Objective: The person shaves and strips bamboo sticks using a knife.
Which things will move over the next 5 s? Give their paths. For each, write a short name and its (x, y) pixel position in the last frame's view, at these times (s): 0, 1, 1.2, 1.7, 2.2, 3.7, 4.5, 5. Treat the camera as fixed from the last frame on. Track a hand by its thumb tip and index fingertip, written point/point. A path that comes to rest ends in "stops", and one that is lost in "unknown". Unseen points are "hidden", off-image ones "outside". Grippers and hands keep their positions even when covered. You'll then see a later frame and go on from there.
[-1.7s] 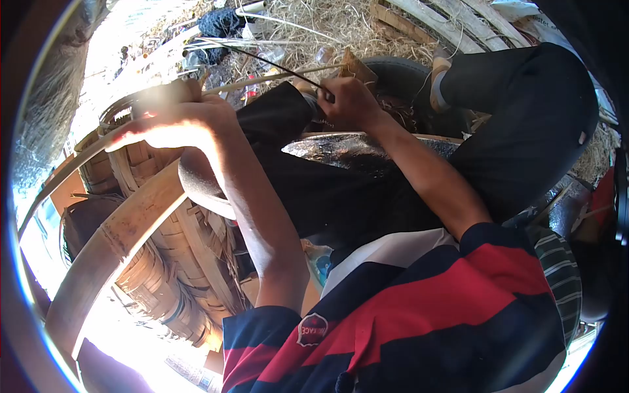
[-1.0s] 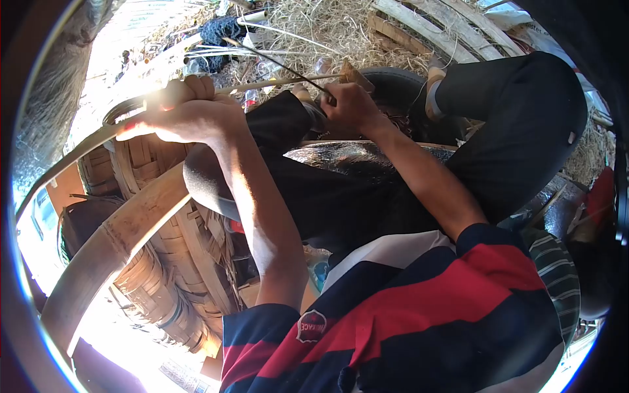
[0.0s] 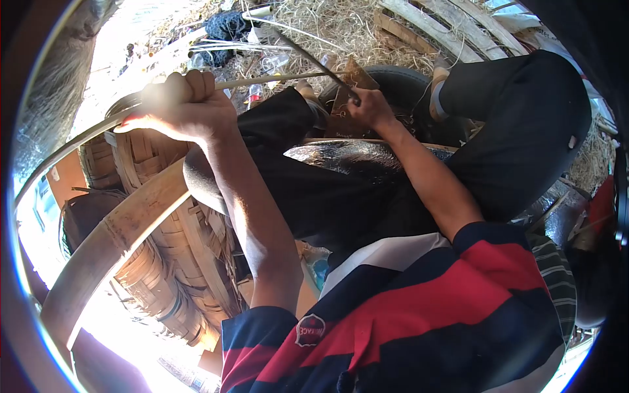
thin bamboo stick: (226, 84) (233, 74) (234, 78) (233, 72) (228, 74) (210, 68) (210, 66) (206, 70)
machete with dark handle: (320, 67) (289, 58) (290, 64) (285, 57) (349, 62) (283, 61) (272, 57) (356, 75)
left hand: (119, 133)/(170, 108) (117, 127)/(176, 98) (116, 133)/(174, 101) (115, 121)/(175, 92) (113, 121)/(172, 95) (112, 99)/(158, 83) stops
right hand: (350, 100)/(351, 97) (332, 94)/(333, 86) (332, 90)/(329, 85) (332, 90)/(337, 82) (377, 108)/(381, 101) (328, 100)/(336, 95) (313, 104)/(323, 99) (371, 110)/(380, 109)

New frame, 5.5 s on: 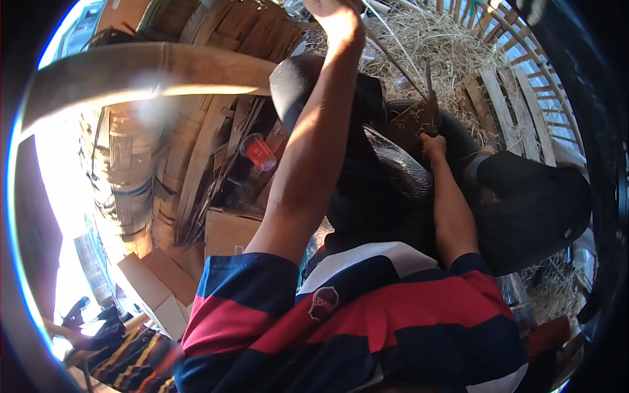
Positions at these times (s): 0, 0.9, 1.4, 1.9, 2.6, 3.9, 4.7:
thin bamboo stick: (371, 37) (371, 45) (396, 58) (395, 51) (387, 47) (375, 42) (420, 40)
machete with dark handle: (430, 96) (427, 93) (388, 48) (403, 64) (382, 61) (408, 69) (410, 67)
left hand: outside outside/(340, 8) (313, 6)/(357, 26) (318, 8)/(360, 24) (305, 13)/(350, 28) (293, 1)/outside outside/(382, 17)
right hand: (421, 135)/(423, 142) (423, 128)/(430, 135) (396, 119)/(402, 119) (404, 119)/(410, 122) (392, 116)/(397, 114) (414, 119)/(419, 118) (415, 109)/(420, 110)

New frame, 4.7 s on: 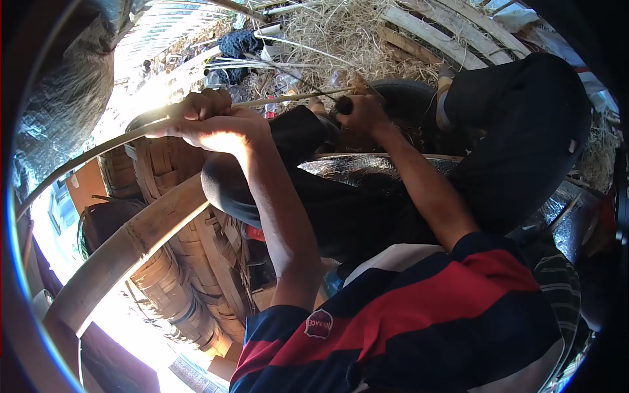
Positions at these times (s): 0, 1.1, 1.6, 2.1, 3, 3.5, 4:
machete with dark handle: (305, 83) (353, 85) (357, 102) (298, 76) (336, 89) (279, 91) (339, 90)
left hand: (154, 140)/(200, 120) (160, 142)/(203, 119) (159, 140)/(201, 115) (154, 131)/(174, 104) (148, 142)/(186, 125) (147, 144)/(186, 122) (150, 126)/(182, 108)
right hand: (337, 115)/(345, 109) (380, 119)/(389, 114) (367, 118)/(374, 114) (336, 117)/(341, 113) (370, 125)/(376, 122) (332, 120)/(336, 113) (358, 118)/(365, 114)

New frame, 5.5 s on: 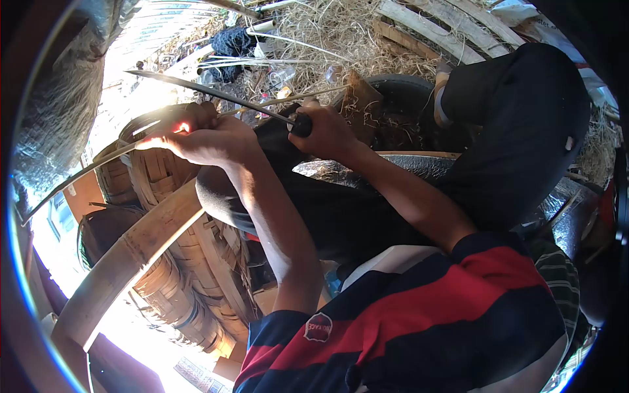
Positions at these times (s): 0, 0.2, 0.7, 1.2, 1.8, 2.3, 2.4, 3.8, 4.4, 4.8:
thin bamboo stick: (229, 113) (229, 113) (232, 110) (232, 112) (239, 104) (232, 103) (231, 106) (234, 109) (237, 105) (241, 102)
machete with dark handle: (221, 95) (213, 92) (235, 80) (291, 74) (353, 85) (247, 78) (218, 90) (314, 75) (321, 75) (355, 94)
left hand: (138, 148)/(181, 129) (140, 148)/(185, 132) (141, 153)/(185, 125) (141, 148)/(184, 122) (143, 141)/(188, 119) (140, 134)/(183, 118) (140, 143)/(184, 121) (142, 143)/(185, 127) (150, 136)/(178, 108) (147, 135)/(190, 112)
right hand: (290, 135)/(300, 121) (281, 140)/(286, 131) (294, 128)/(302, 117) (327, 116)/(335, 113) (370, 117)/(377, 116) (294, 125)/(301, 116) (288, 135)/(293, 125) (344, 117)/(352, 115) (354, 116)/(361, 114) (368, 113)/(375, 110)

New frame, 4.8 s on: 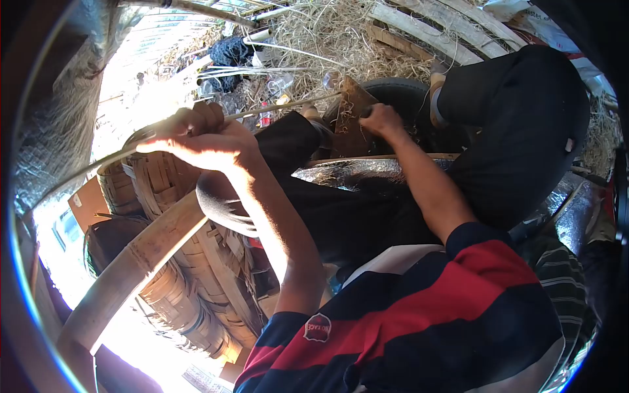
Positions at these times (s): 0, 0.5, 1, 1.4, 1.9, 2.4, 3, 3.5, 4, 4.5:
thin bamboo stick: (233, 117) (232, 112) (192, 101) (242, 44) (213, 27) (208, 8) outside (219, 17) (200, 41) (223, 16)
machete with dark handle: (350, 100) (285, 80) (276, 56) outside outside (198, 51) (231, 31) outside outside (163, 21)
left hand: (147, 152)/(186, 129) (143, 147)/(188, 129) (210, 94)/(231, 91) (285, 61)/(289, 59) (240, 65)/(253, 61) (252, 92)/(260, 70) (263, 74)/(265, 59) (249, 88)/(256, 70) (215, 68)/(221, 49) (235, 43)/(256, 26)
right hand: (364, 118)/(371, 115) (325, 118)/(331, 110) (314, 110)/(319, 106) (326, 90)/(344, 98) (364, 31)/(392, 13) outside outside unknown

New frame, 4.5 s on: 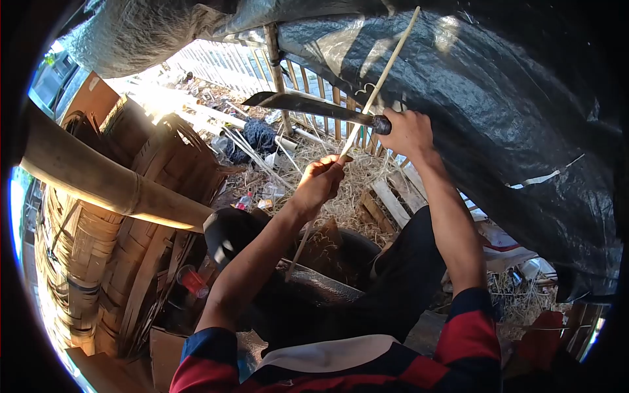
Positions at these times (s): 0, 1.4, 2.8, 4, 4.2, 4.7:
thin bamboo stick: (348, 145) (333, 187) (344, 187) (323, 194) (334, 194) (343, 184)
machete with dark handle: (316, 107) (332, 156) (291, 220) (346, 127) (323, 158) (304, 215)
left hand: (343, 161)/(353, 162) (307, 250)/(316, 244) (330, 235)/(343, 239) (309, 247)/(322, 249) (322, 240)/(334, 239) (330, 238)/(339, 233)
right hand: (382, 131)/(387, 120) (403, 157)/(403, 143) (370, 199)/(372, 196) (402, 157)/(402, 150) (389, 173)/(388, 165) (377, 187)/(380, 180)

